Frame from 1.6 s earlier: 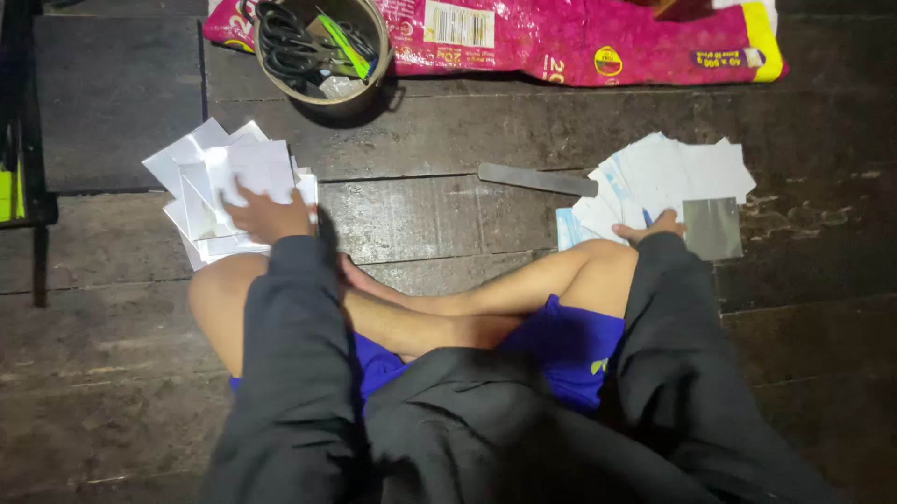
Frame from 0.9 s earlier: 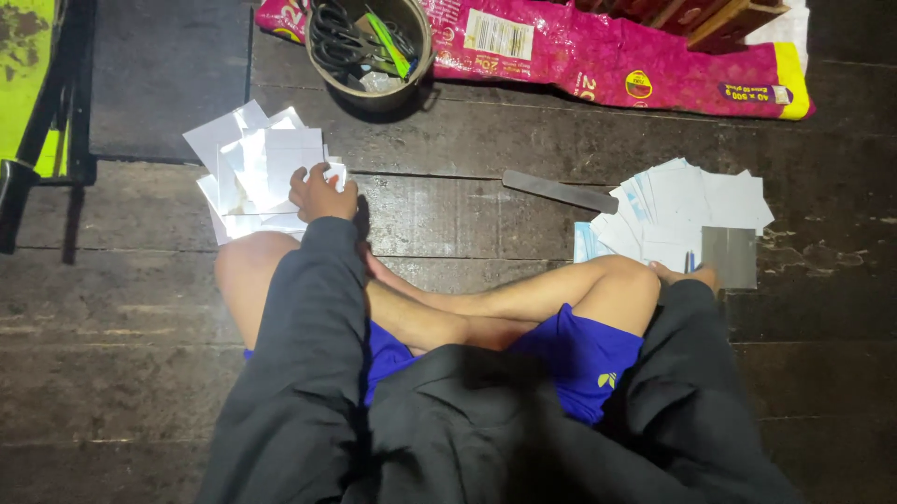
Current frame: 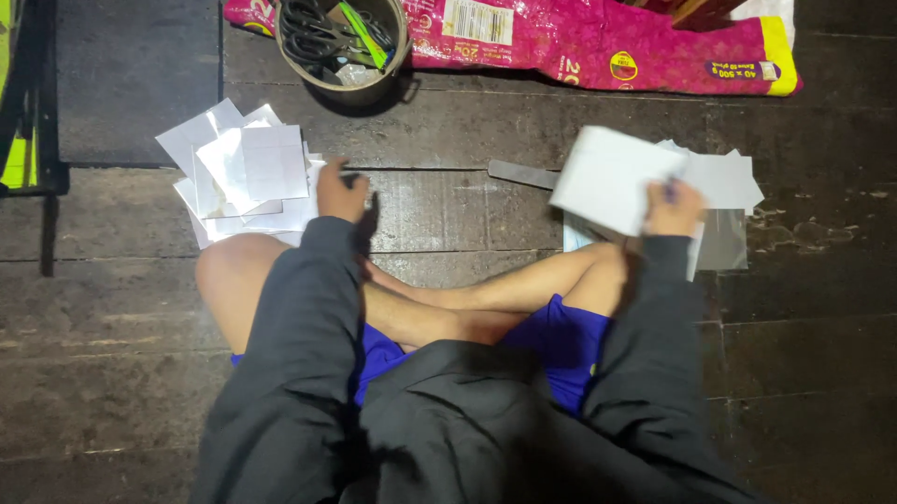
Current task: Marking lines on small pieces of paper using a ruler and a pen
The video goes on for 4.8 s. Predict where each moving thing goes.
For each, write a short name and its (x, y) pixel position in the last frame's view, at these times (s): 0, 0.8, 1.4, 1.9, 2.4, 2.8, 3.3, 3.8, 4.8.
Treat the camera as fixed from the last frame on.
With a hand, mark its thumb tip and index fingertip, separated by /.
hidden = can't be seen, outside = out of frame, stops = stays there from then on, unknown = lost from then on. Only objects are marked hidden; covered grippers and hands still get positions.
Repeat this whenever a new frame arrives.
metal ruler: (540, 178) (540, 178) (540, 178) (534, 180) (447, 190) (442, 188) (424, 183) (417, 179) (426, 178)
blue pen: (670, 190) (515, 194) (496, 201) (535, 180) (448, 191) (500, 191) (486, 176) (429, 205) hidden
square of silver-faced paper: (617, 181) (463, 200) (433, 207) (442, 210) stops
left hand: (365, 181)/(347, 160) (424, 210)/(426, 207) (424, 218)/(404, 213) (413, 219)/(405, 214) (413, 212)/(393, 204) (422, 224)/(396, 190) (413, 220)/(410, 195) (414, 218)/(411, 191) (410, 217)/(411, 185)
right hand: (652, 188)/(659, 197) (487, 207)/(487, 190) (484, 217)/(493, 193) (534, 197)/(536, 178) (449, 205)/(448, 183) (485, 205)/(500, 189) (464, 195)/(485, 185) (435, 207)/(437, 207) (477, 197)/(478, 198)

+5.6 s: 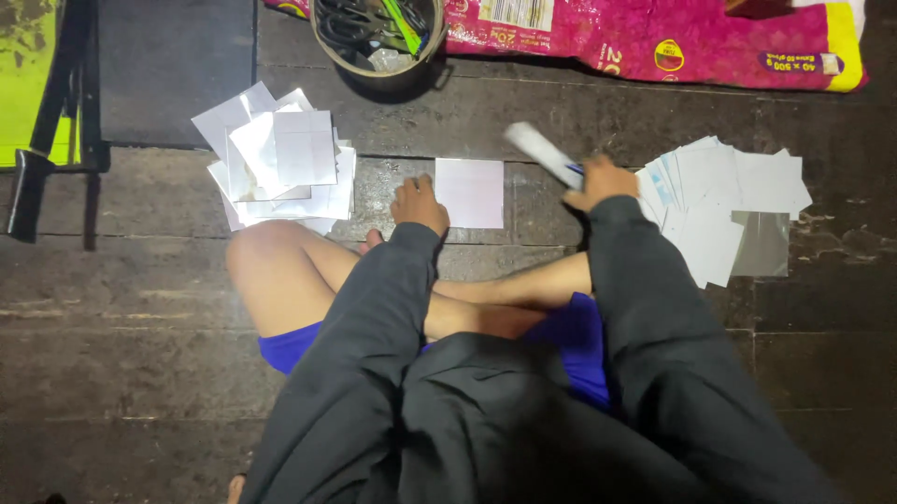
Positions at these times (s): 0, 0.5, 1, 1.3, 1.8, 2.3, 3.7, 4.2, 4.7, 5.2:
metal ruler: (556, 162) (571, 164) (571, 164) (571, 164) (571, 164) (550, 165) (446, 171) stops
blue pen: (576, 169) (492, 187) (522, 179) (525, 173) (532, 168) (566, 165) (507, 177) (448, 186) (473, 175) (499, 164)
left hand: (438, 208)/(427, 183) (472, 214)/(455, 188) (437, 192)/(431, 187) (452, 214)/(436, 211) (438, 215)/(432, 212) (436, 209)/(428, 205) (447, 203)/(425, 166) (446, 202)/(425, 163) (437, 197)/(426, 163) (447, 202)/(423, 162)
right hand: (571, 198)/(588, 175) (488, 201)/(509, 182) (504, 187)/(516, 179) (501, 184)/(521, 169) (511, 185)/(532, 172) (560, 186)/(570, 166) (503, 186)/(511, 182) (455, 190)/(457, 189) (445, 184)/(447, 186) (497, 180)/(502, 158)

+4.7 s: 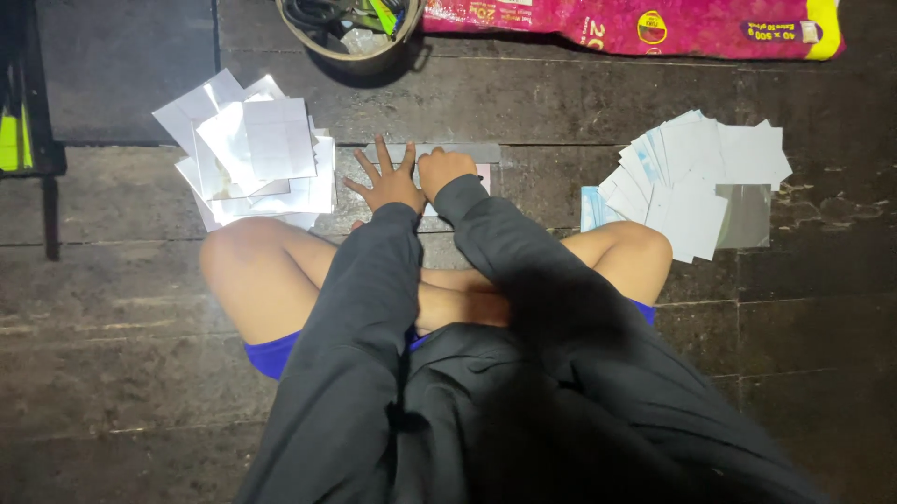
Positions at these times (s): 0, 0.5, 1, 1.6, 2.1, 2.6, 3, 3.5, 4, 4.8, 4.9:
metal ruler: (432, 153) (433, 155) (517, 148) (577, 149) (577, 149) (565, 142) (434, 163) (430, 167) (424, 150) stops
blue pen: (461, 156) (487, 144) (537, 157) (491, 173) (545, 138) (575, 146) (452, 162) (475, 176) (484, 138) (464, 181) (450, 177)
square of silver-faced paper: (478, 178) (478, 178) (478, 178) (457, 193) (451, 191) (448, 183) (439, 186) (445, 187) (447, 180) stops
left hand: (424, 181)/(410, 145) (435, 185)/(407, 144) (437, 187)/(395, 158) (440, 176)/(427, 166) (421, 199)/(402, 182) (426, 199)/(414, 197) (425, 209)/(414, 194) (425, 211)/(417, 195) (420, 200)/(397, 157) (427, 201)/(413, 141) (427, 202)/(413, 141)
right hand: (432, 167)/(434, 169) (487, 161)/(491, 137) (534, 185)/(549, 153) (488, 189)/(492, 171) (524, 148)/(544, 134) (560, 165)/(578, 148) (455, 180)/(451, 157) (471, 190)/(466, 166) (465, 169)/(487, 146) (473, 187)/(470, 184) (460, 181)/(457, 180)

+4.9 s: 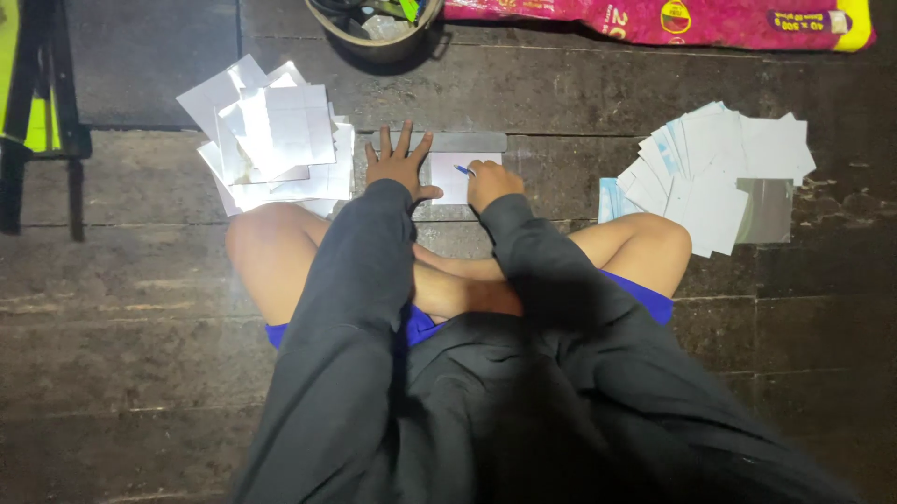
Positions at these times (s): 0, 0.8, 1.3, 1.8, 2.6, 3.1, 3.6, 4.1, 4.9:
metal ruler: (439, 141) (437, 144) (435, 146) (528, 153) (574, 142) (576, 143) (536, 144) (446, 157) (436, 150)
blue pen: (465, 171) (487, 153) (500, 141) (544, 140) (499, 156) (586, 142) (550, 149) (464, 156) (488, 154)
left hand: (441, 195)/(429, 134) (433, 193)/(427, 133) (438, 195)/(424, 137) (440, 196)/(417, 160) (439, 171)/(398, 160) (435, 204)/(427, 198) stops
right hand: (475, 175)/(472, 174) (441, 168)/(442, 167) (517, 150)/(518, 144) (538, 167)/(556, 141) (488, 174)/(496, 168) (571, 161)/(596, 135) (538, 167)/(550, 147) (461, 171)/(462, 150) (483, 162)/(483, 147)

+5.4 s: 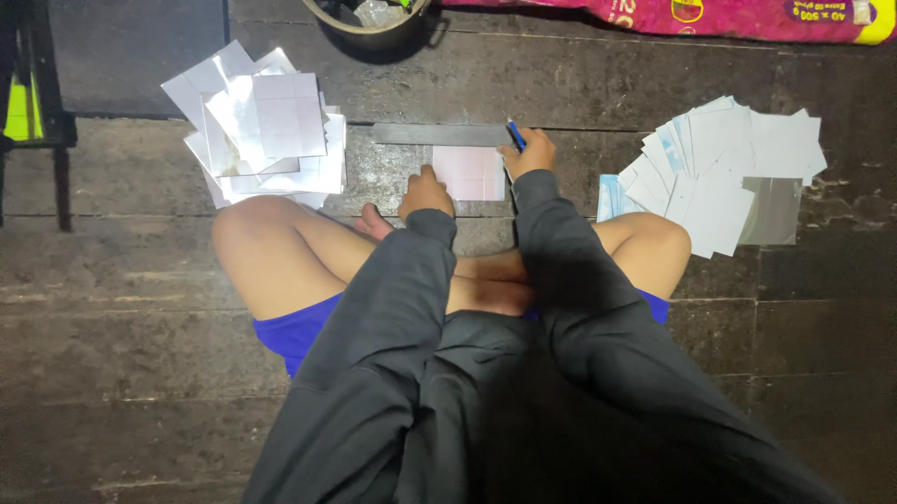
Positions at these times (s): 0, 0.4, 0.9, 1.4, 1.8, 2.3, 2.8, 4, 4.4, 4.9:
metal ruler: (442, 134) (446, 131) (446, 129) (440, 135) (450, 134) (477, 141) (537, 142) (571, 134) stops
blue pen: (516, 136) (513, 137) (516, 130) (446, 148) (491, 156) (522, 132) (533, 125) (727, 226) (803, 225) (664, 134)
square of silver-faced paper: (468, 165) (468, 165) (468, 165) (468, 165) (468, 165) (468, 165) (468, 165) (296, 154) (289, 149) (289, 149)
square of silver-faced paper: hidden hidden hidden hidden hidden hidden hidden (688, 221) (752, 218) (589, 138)
left hand: (438, 186)/(431, 177) (450, 176)/(417, 123) (450, 174)/(419, 120) (443, 175)/(420, 124) (440, 175)/(420, 123) (451, 180)/(421, 125) (439, 184)/(401, 154) (316, 145)/(272, 116) (325, 142)/(302, 118) (457, 158)/(445, 146)
right hand: (502, 150)/(512, 135) (506, 147)/(512, 124) (505, 142)/(515, 121) (464, 156)/(455, 150) (445, 151)/(445, 155) (538, 143)/(544, 141) (535, 150)/(549, 120) (689, 238)/(725, 244) (775, 233)/(796, 226) (625, 151)/(656, 135)

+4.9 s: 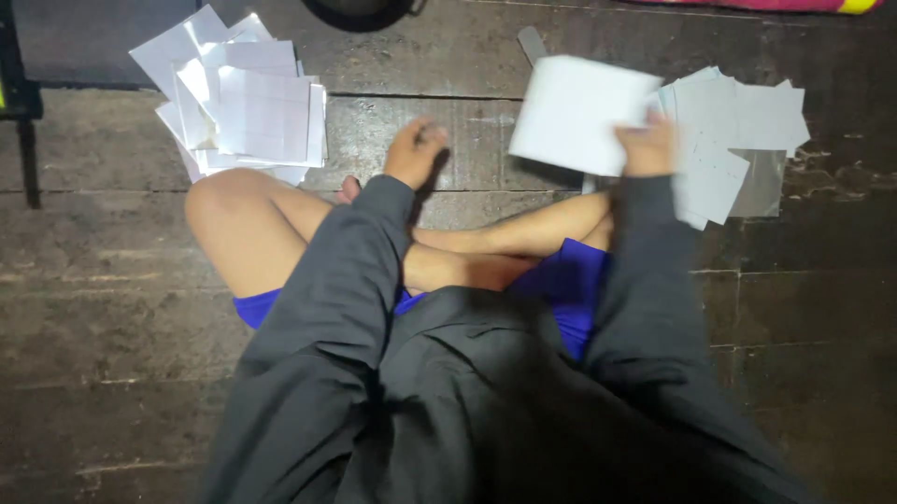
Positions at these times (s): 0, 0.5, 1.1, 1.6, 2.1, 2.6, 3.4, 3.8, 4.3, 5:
metal ruler: (534, 46) (534, 46) (534, 46) (559, 93) (423, 107) (408, 93) (444, 96) (440, 93) (421, 90) (400, 102)
blue pen: (656, 112) (531, 134) (515, 154) (585, 128) (486, 137) (516, 123) (536, 115) (530, 125) (481, 137) hidden
square of silver-faced paper: (582, 116) (477, 132) (481, 143) (476, 145) (469, 144) stops
left hand: (447, 134)/(435, 122) (446, 156)/(439, 144) (437, 149)/(436, 147) (440, 163)/(439, 161) (438, 156)/(421, 153) (448, 151)/(413, 129) (437, 151)/(433, 115) stops
right hand: (616, 130)/(648, 113) (508, 144)/(516, 132) (521, 154)/(515, 160) (568, 142)/(601, 111) (487, 148)/(485, 126) (498, 134)/(513, 120) (516, 125)/(539, 97) (520, 128)/(528, 116) (487, 139)/(486, 129) (469, 132)/(466, 136)

